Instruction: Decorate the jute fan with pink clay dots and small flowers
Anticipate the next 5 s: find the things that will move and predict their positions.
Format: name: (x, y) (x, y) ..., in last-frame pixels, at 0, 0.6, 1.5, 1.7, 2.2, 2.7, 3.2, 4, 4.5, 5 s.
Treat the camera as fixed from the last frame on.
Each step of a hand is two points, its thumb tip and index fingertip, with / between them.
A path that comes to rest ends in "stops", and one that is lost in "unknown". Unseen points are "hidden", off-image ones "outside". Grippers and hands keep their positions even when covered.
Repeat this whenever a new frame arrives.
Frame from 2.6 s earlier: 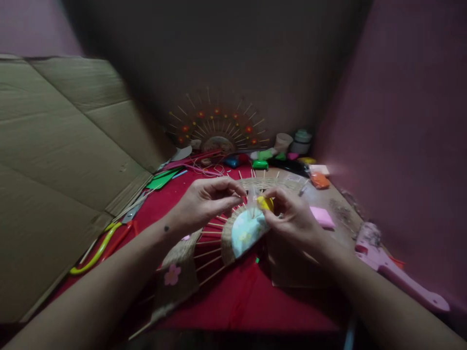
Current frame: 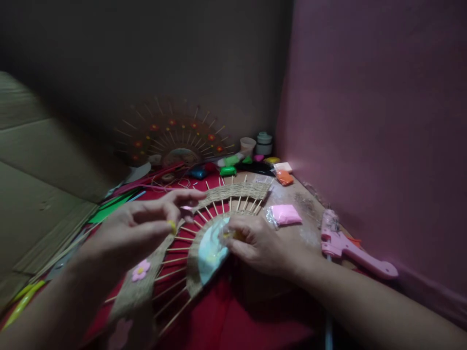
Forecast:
plastic bag of yellow clay: (234, 234) (231, 248) (239, 235) (239, 235) (238, 238) (235, 237) (244, 242) (244, 250) stops
small yellow clay ball: (172, 227) (183, 201) (190, 217) (161, 201) (168, 197) (174, 202) (183, 212) (157, 190) (158, 191) (169, 197)
left hand: (192, 225)/(183, 235) (183, 204)/(185, 194) (191, 214)/(190, 214) (171, 205)/(166, 202) (174, 195)/(180, 192) (176, 204)/(177, 200) (185, 209)/(188, 210) (158, 187)/(162, 186) (160, 188)/(167, 190) (173, 201)/(170, 197)
right hand: (229, 241)/(238, 252) (228, 254)/(231, 262) (227, 240)/(227, 244) (226, 241)/(227, 245) (226, 244)/(224, 245) (223, 249)/(218, 229) (240, 207)/(229, 243) (233, 221)/(236, 249) stops

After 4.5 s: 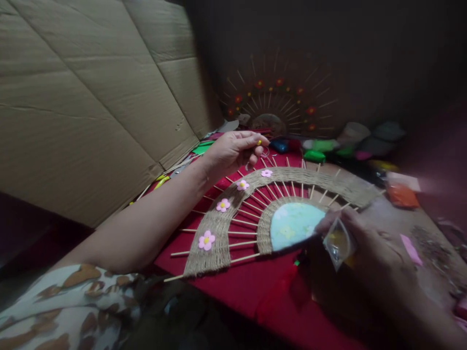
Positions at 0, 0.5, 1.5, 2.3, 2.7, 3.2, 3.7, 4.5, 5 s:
small yellow clay ball: (260, 142) (265, 151) (266, 165) (265, 169) (264, 171) hidden hidden (266, 171) (266, 171)
left hand: (262, 139)/(269, 144) (268, 157)/(265, 153) (267, 166)/(268, 166) (269, 169)/(268, 175) (269, 170)/(266, 172) (269, 176)/(268, 178) (266, 174)/(267, 176) (254, 164)/(261, 165) (269, 177)/(268, 178)

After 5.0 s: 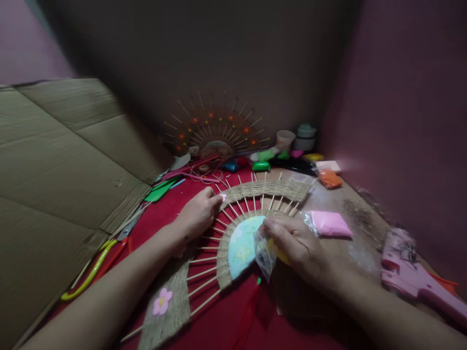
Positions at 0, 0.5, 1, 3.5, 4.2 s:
plastic bag of yellow clay: (271, 251) (276, 242) (275, 243) (323, 235) (318, 255)
left hand: (222, 203)/(225, 203) (227, 203)/(232, 201) (237, 214)/(238, 220) (227, 240)/(236, 239) (210, 195)/(203, 201)
right hand: (266, 220)/(266, 245) (268, 212)/(267, 237) (265, 212)/(269, 232) (263, 236)/(255, 242) unknown

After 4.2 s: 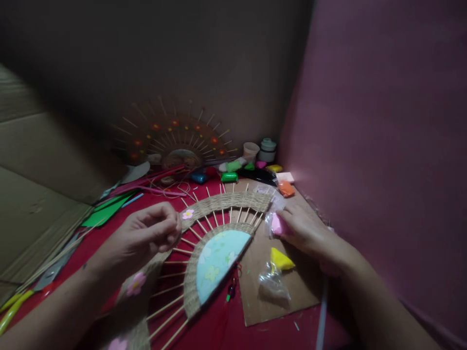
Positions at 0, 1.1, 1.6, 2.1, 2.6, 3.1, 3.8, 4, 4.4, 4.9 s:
plastic bag of pink clay: hidden (221, 246) (212, 241) (211, 242) (209, 250) (218, 254) (217, 257) (219, 257) (224, 250) (229, 243)
left hand: (176, 221)/(168, 230) (207, 248)/(207, 254) (203, 258)/(205, 271) (205, 273)/(205, 282) (195, 254)/(193, 266) (196, 265)/(212, 246) (206, 263)/(209, 268) (207, 264)/(215, 259) (193, 261)/(190, 269) (198, 243)/(202, 250)

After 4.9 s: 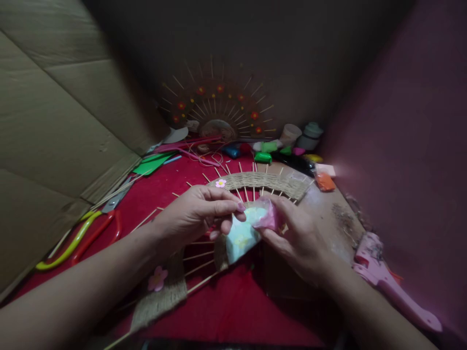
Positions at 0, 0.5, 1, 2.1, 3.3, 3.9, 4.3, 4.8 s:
plastic bag of pink clay: (266, 216) (265, 223) (259, 227) (277, 212) (272, 222) (268, 222) (266, 224) (261, 231)
small pink clay ball: (241, 207) (244, 223) hidden (236, 204) (248, 213) (241, 211) (248, 217) (245, 214)
left hand: (241, 206)/(243, 214) (247, 226)/(244, 226) (247, 230)/(251, 232) (239, 208)/(247, 200) (246, 213)/(250, 217) (243, 208)/(252, 214) (249, 221)/(250, 219) (252, 235)/(259, 234)
right hand: (264, 225)/(262, 205) (260, 229)/(257, 208) (255, 230)/(248, 210) (274, 218)/(271, 197) (266, 229)/(263, 206) (267, 229)/(263, 207) (264, 230)/(261, 208) (257, 235)/(252, 212)

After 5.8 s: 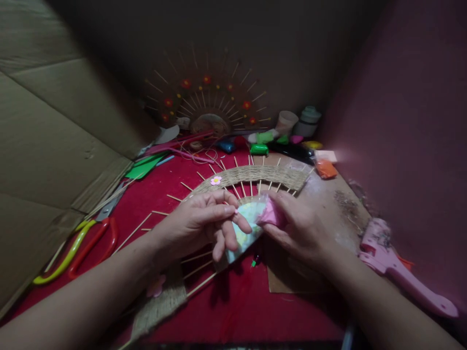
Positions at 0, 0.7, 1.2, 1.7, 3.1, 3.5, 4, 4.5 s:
plastic bag of pink clay: (271, 212) (272, 211) (285, 198) (293, 191) (288, 193) (289, 193) (281, 198) (279, 200)
small pink clay ball: (236, 210) (233, 201) (234, 183) (235, 161) hidden hidden (246, 220) (246, 220)
left hand: (236, 210)/(239, 211) (234, 200)/(233, 199) (209, 176)/(211, 180) (238, 161)/(241, 170) (246, 223)/(248, 224) (243, 223)/(249, 222) (213, 177)/(212, 175) (221, 181)/(226, 183)
right hand: (266, 221)/(261, 199) (267, 218)/(263, 196) (278, 203)/(278, 185) (283, 197)/(284, 176) (282, 199)/(281, 179) (282, 200)/(281, 180) (275, 203)/(287, 206) (274, 207)/(284, 207)

